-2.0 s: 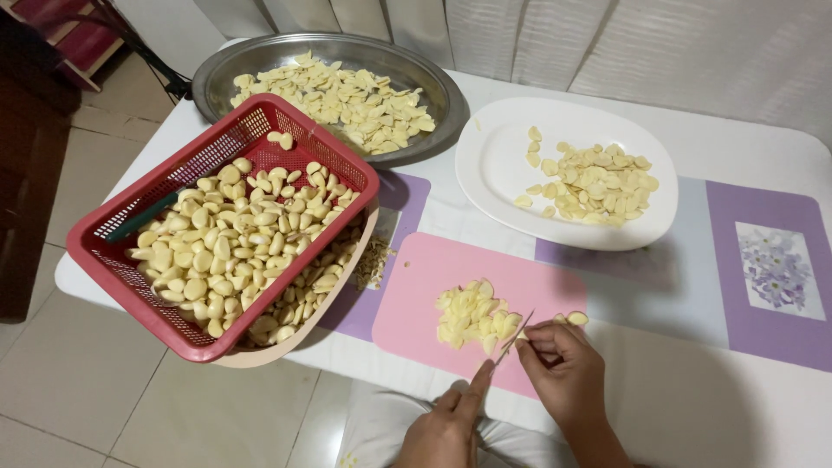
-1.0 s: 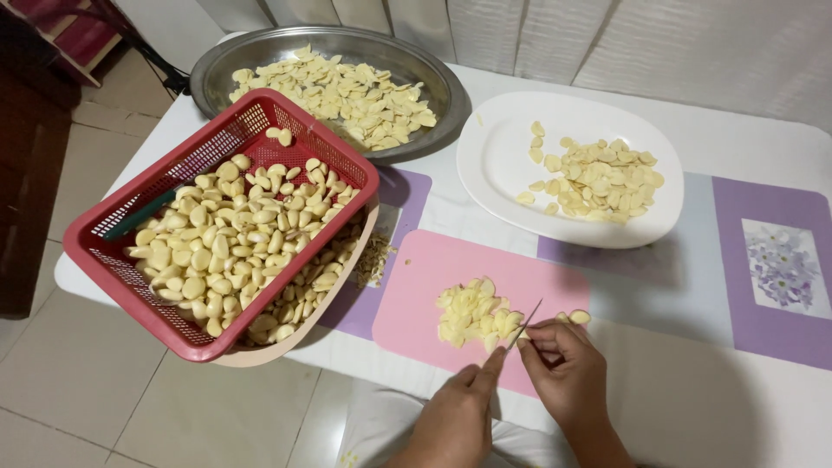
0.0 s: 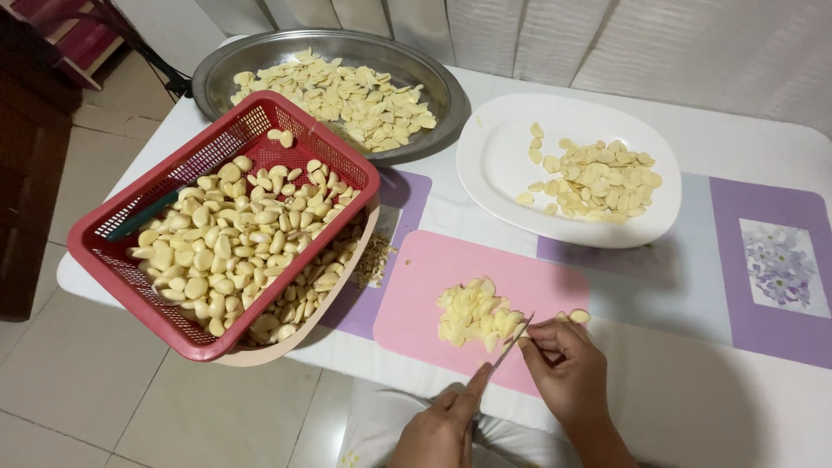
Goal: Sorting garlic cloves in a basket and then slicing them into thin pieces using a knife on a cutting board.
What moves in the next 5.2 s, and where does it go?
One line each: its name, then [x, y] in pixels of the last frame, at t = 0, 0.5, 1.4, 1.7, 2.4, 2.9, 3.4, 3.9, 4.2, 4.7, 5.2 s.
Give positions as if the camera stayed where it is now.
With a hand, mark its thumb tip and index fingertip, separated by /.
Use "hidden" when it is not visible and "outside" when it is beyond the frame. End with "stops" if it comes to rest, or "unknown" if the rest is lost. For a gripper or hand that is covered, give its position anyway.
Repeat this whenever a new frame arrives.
left hand: [464, 421]/[483, 368] [475, 409]/[490, 356] [467, 422]/[481, 364] [463, 423]/[480, 367] [479, 410]/[495, 352] [468, 421]/[486, 363] [472, 421]/[487, 366] [477, 412]/[492, 355] [465, 416]/[480, 369] [467, 425]/[483, 371] [481, 410]/[497, 354]

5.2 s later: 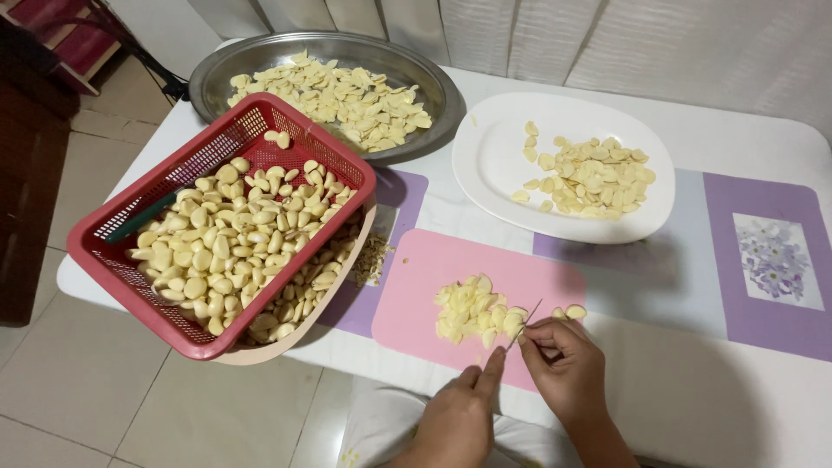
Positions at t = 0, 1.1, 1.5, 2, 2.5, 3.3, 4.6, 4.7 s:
small knife with teal handle: [519, 333] [512, 344] [520, 333] [510, 342] [510, 344] [501, 338] stops
peeled garlic clove: [521, 331] [522, 333] [522, 334] [521, 333] [521, 334] [510, 348] hidden hidden
peeled garlic clove: [558, 312] [558, 312] [558, 312] [558, 312] [558, 312] [558, 312] [529, 336] [525, 336]
left hand: [477, 406]/[492, 350] [470, 412]/[483, 361] [476, 407]/[492, 348] [467, 414]/[483, 362] [468, 415]/[484, 362] [460, 399]/[475, 356] [463, 406]/[474, 358] [468, 408]/[475, 362]
right hand: [526, 345]/[527, 340] [526, 347]/[527, 343] [525, 346]/[528, 342] [526, 346]/[527, 344] [525, 347]/[528, 344] [511, 357]/[512, 347] [539, 351]/[532, 325] [535, 350]/[529, 326]

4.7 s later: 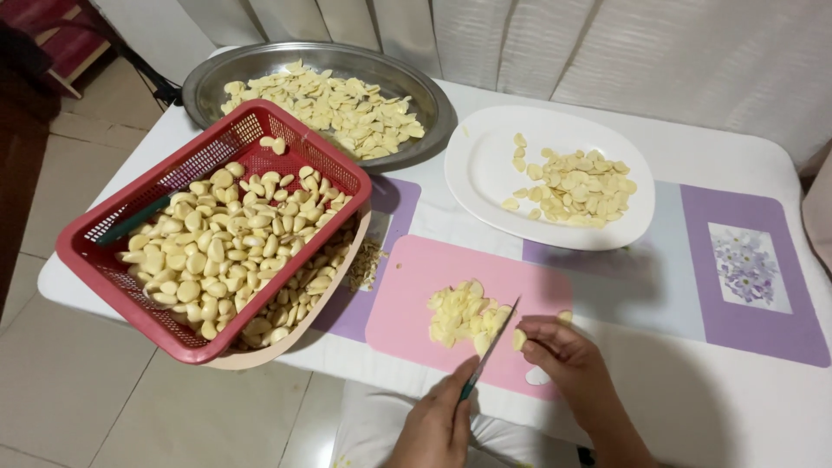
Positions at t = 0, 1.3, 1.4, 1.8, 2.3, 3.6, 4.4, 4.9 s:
left hand: [464, 410]/[471, 364] [468, 420]/[479, 368] [467, 422]/[478, 364] [473, 417]/[483, 364] [468, 419]/[481, 364] [469, 422]/[481, 359] [465, 428]/[477, 366] [445, 421]/[460, 362]
right hand: [528, 353]/[522, 330] [517, 349]/[519, 342] stops

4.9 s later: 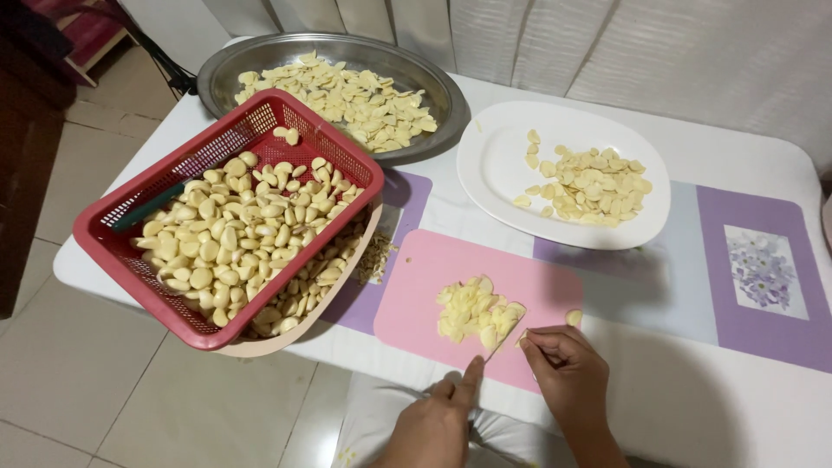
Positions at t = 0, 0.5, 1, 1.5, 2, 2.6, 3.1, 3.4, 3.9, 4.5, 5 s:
small knife with teal handle: [499, 344] [509, 351] [519, 339] [504, 354] [512, 350] [516, 344] [504, 354] [513, 349] [513, 350] [527, 336] [514, 350]
left hand: [454, 415]/[470, 357] [463, 422]/[479, 367] [476, 411]/[491, 353] [464, 416]/[477, 369] [467, 421]/[481, 366] [473, 418]/[489, 361] [469, 414]/[479, 370] [472, 416]/[482, 363] [470, 422]/[484, 367] [485, 405]/[497, 351] [472, 421]/[483, 366]

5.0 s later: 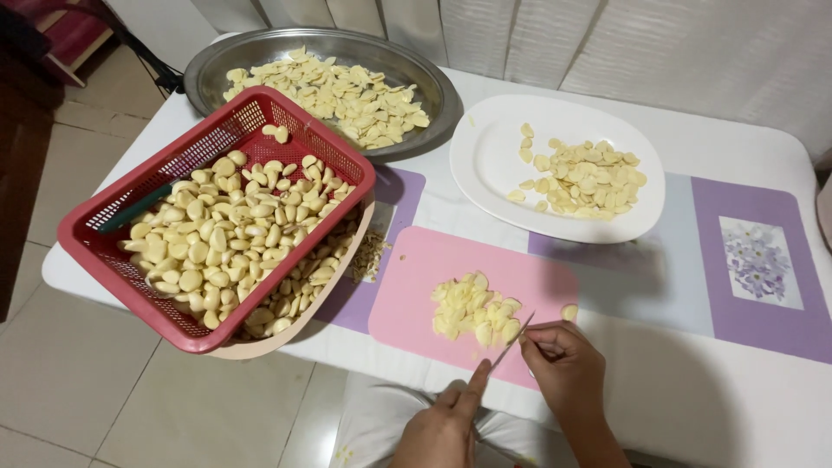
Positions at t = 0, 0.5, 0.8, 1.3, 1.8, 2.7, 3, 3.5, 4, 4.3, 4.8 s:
small knife with teal handle: [510, 344] [508, 345] [513, 339] [502, 343] [493, 365] [505, 349] [511, 343] [512, 345] [521, 328] [511, 340] [516, 344]
peeled garlic clove: [569, 312] [569, 312] [569, 312] [569, 312] [569, 312] [524, 333] stops
left hand: [469, 417]/[479, 362] [465, 416]/[479, 362] [470, 410]/[484, 354] [459, 408]/[474, 355] [452, 410]/[469, 385] [475, 410]/[482, 368] [474, 415]/[486, 365] [468, 422]/[484, 366] [483, 404]/[496, 348] [471, 416]/[484, 357] [471, 417]/[486, 360]
right hand: [525, 344]/[527, 342] [525, 344]/[526, 340] [526, 343]/[527, 340] [514, 350]/[518, 337] [594, 231]/[605, 212] [526, 347]/[526, 331] [526, 347]/[528, 338] stops

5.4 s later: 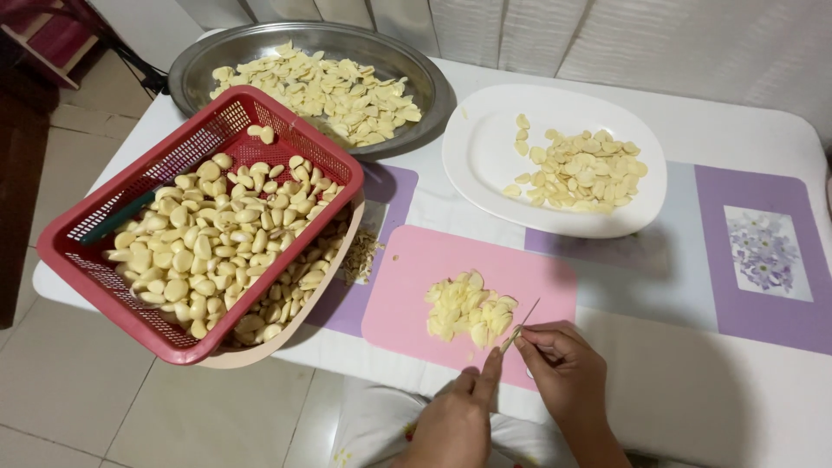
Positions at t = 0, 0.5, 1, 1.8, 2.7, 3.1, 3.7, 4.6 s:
small knife with teal handle: [516, 331] [514, 336] [510, 343] [512, 340] [505, 349] [511, 342] [498, 349] [509, 347]
left hand: [480, 410]/[491, 351] [469, 411]/[482, 356] [458, 419]/[479, 356] [471, 410]/[485, 354] [456, 423]/[475, 362] [466, 416]/[482, 355] [453, 419]/[468, 366] [459, 424]/[478, 358]

